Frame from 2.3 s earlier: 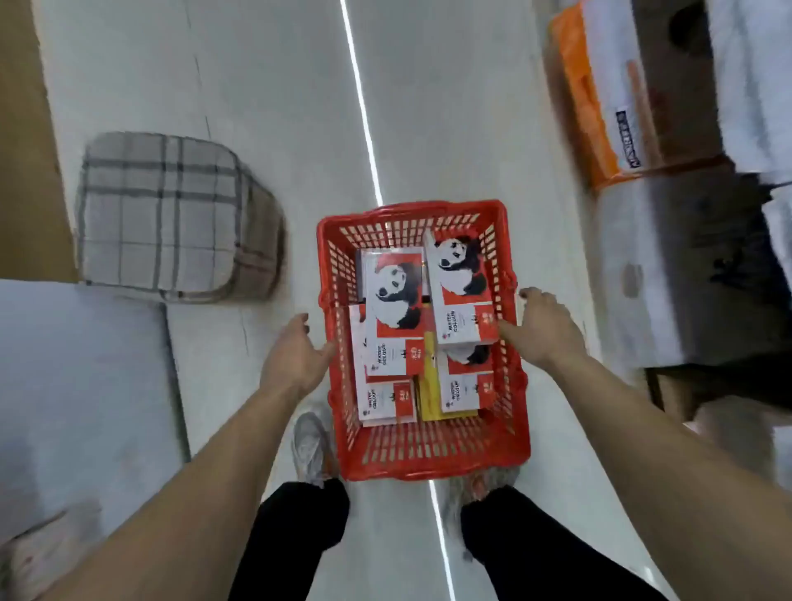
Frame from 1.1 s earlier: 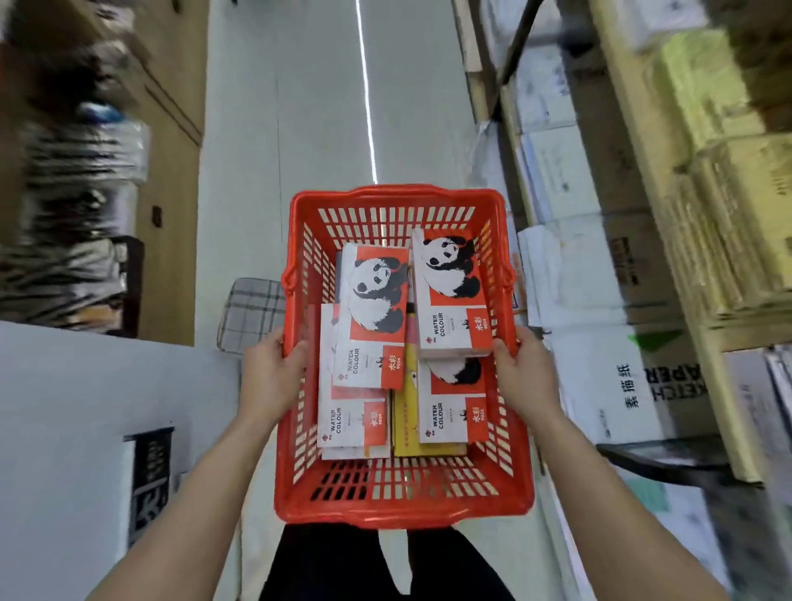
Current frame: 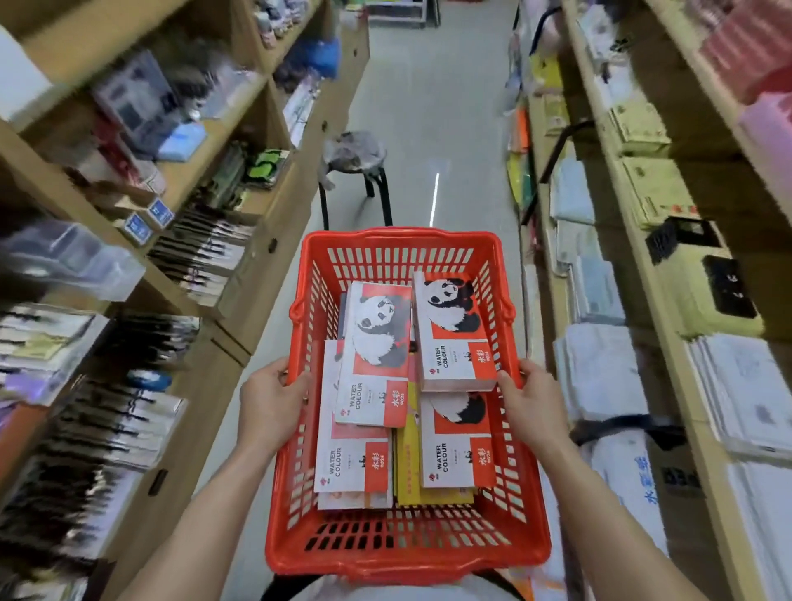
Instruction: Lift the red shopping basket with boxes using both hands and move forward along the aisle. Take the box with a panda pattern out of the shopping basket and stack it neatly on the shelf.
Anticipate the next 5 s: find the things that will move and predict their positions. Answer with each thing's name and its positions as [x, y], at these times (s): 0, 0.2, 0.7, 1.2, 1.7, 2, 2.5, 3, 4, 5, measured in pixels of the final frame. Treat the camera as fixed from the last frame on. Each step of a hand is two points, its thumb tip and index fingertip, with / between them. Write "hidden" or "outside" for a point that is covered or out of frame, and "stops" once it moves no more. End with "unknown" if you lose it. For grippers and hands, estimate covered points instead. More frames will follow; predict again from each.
red shopping basket: [406, 403] [403, 292] [373, 142] [354, 96] [348, 107] [348, 111] [349, 102] [347, 95] [347, 106] [347, 106]
stack of panda watercolour boxes: [374, 362] [374, 362] [374, 362] [374, 362] [374, 362] [374, 362] [337, 94] [335, 109] [325, 107] [379, 80]
stack of panda watercolour boxes: [454, 335] [454, 335] [454, 335] [454, 335] [454, 335] [454, 335] [454, 335] [454, 335] [454, 335] [368, 99]
left hand: [310, 366]/[316, 356] [324, 262]/[328, 262] [317, 120]/[320, 117] [312, 82]/[315, 80] [314, 96]/[317, 94] [314, 99]/[318, 96] [313, 96]/[312, 95] [313, 95]/[313, 81] [313, 95]/[313, 96] [361, 93]/[358, 103]
right hand: [501, 370]/[497, 366] [481, 268]/[478, 269] [428, 126]/[426, 132] [394, 86]/[393, 91] [378, 98]/[378, 102] [379, 100]/[381, 105] [335, 101]/[345, 102] [331, 111]/[349, 111] [318, 105]/[340, 117] [374, 73]/[385, 85]

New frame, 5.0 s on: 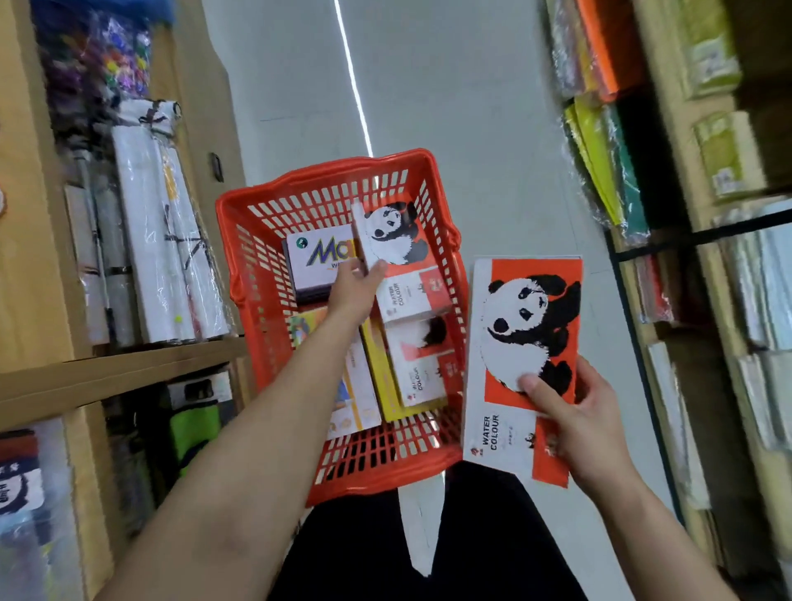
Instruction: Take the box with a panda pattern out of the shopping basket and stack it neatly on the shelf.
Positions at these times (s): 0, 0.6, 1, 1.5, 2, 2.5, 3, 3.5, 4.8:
stack of panda watercolour boxes: [525, 366] [544, 357] [541, 354] [534, 354] [467, 461] hidden hidden hidden hidden
stack of panda watercolour boxes: [401, 260] [416, 337] [417, 336] [417, 333] [261, 487] hidden hidden hidden hidden
left hand: [382, 259]/[366, 263] [422, 345]/[389, 307] [415, 336]/[383, 315] [424, 341]/[386, 310] outside unknown
right hand: [524, 380]/[533, 355] [545, 363]/[549, 348] [543, 363]/[546, 347] [539, 364]/[544, 346] [485, 498]/[451, 389] unknown

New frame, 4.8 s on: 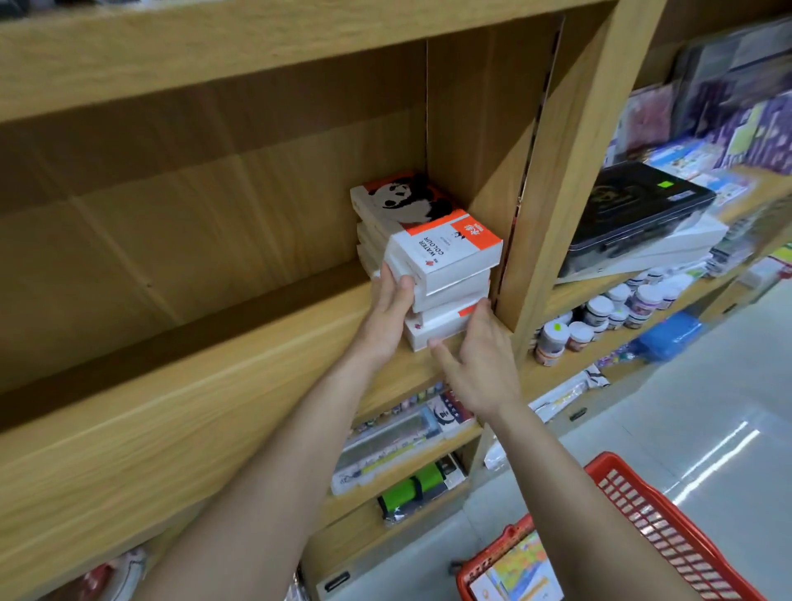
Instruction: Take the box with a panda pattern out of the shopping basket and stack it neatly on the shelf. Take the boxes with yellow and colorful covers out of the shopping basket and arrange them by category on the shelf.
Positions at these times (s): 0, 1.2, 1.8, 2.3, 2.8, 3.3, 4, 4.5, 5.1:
stack of panda watercolour boxes: [427, 295] [423, 274] [442, 277] stops
stack of colourful landscape-cover boxes: [517, 574] [517, 574] [517, 574] [517, 574] [526, 580] [530, 581] [538, 579] outside outside
left hand: [412, 269]/[395, 250] [455, 323]/[395, 263] [531, 532]/[531, 495] [542, 562]/[541, 536] [528, 527]/[535, 512] [524, 527]/[532, 510] [527, 525]/[534, 516] [543, 530]/[541, 526] outside/[572, 591]
right hand: [431, 336]/[471, 301] [428, 353]/[464, 305] [622, 570]/[646, 562] outside [540, 537]/[563, 559] [543, 550]/[562, 543] [546, 565]/[585, 571] outside outside

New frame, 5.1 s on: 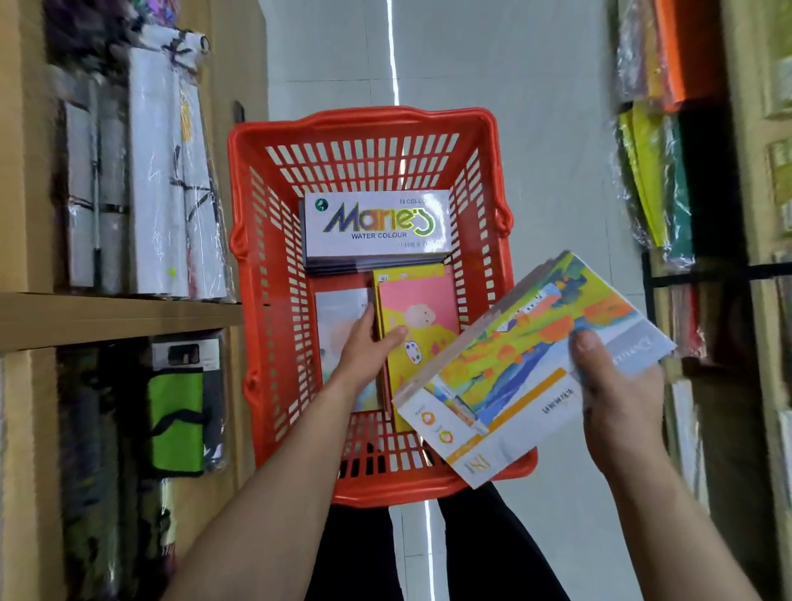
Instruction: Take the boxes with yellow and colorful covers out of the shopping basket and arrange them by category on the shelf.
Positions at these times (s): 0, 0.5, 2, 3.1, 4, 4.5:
stack of colourful landscape-cover boxes: [532, 366] [533, 369] [448, 371] hidden hidden hidden
stack of yellow and pink paint boxes: [418, 341] [427, 334] outside hidden hidden hidden
left hand: [407, 327]/[374, 303] [432, 338]/[390, 300] [60, 564]/outside unknown
right hand: [590, 334]/[577, 317] [588, 341]/[586, 328] [436, 232]/[437, 163] unknown

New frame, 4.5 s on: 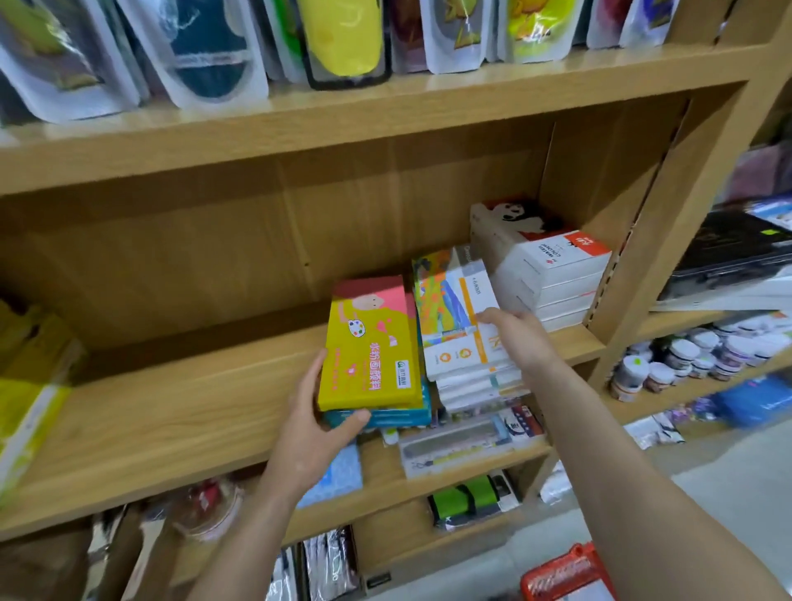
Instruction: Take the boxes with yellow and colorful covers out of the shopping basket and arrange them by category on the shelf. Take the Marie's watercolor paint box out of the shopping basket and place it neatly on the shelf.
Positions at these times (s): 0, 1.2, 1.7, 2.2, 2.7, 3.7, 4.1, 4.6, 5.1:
stack of colourful landscape-cover boxes: [464, 325] [485, 300] [481, 294] [475, 303] stops
stack of yellow and pink paint boxes: [371, 351] [410, 304] [409, 303] [409, 304] [403, 314] hidden hidden hidden hidden
left hand: [367, 416]/[330, 350] [408, 330]/[371, 301] [411, 368]/[375, 310] [397, 365]/[371, 326] [565, 501]/[562, 482] outside/[641, 586] outside/[617, 593] outside/[626, 593] outside/[634, 590]
right hand: [475, 311]/[484, 317] [492, 347]/[532, 319] [487, 343]/[524, 327] [491, 372]/[508, 354] [654, 528]/[678, 527] outside [684, 600]/outside [661, 600]/outside outside

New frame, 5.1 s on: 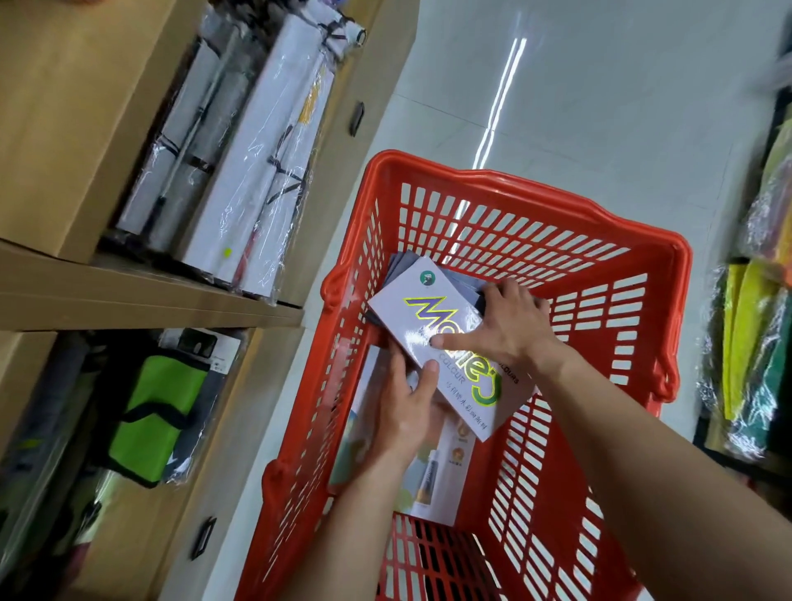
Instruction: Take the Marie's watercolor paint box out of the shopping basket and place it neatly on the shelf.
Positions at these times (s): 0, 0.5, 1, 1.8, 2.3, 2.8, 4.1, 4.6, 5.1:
stack of Marie's watercolour boxes: [453, 347] [452, 346] [451, 352] [472, 400] [541, 561] hidden hidden hidden hidden
left hand: [434, 362]/[405, 327] [427, 360]/[399, 330] [433, 366]/[419, 340] [438, 381]/[434, 350] [487, 499]/[461, 416] unknown
right hand: [429, 341]/[481, 297] [434, 323]/[476, 291] [436, 330]/[471, 297] [465, 393]/[486, 358] [537, 505]/[525, 418] unknown

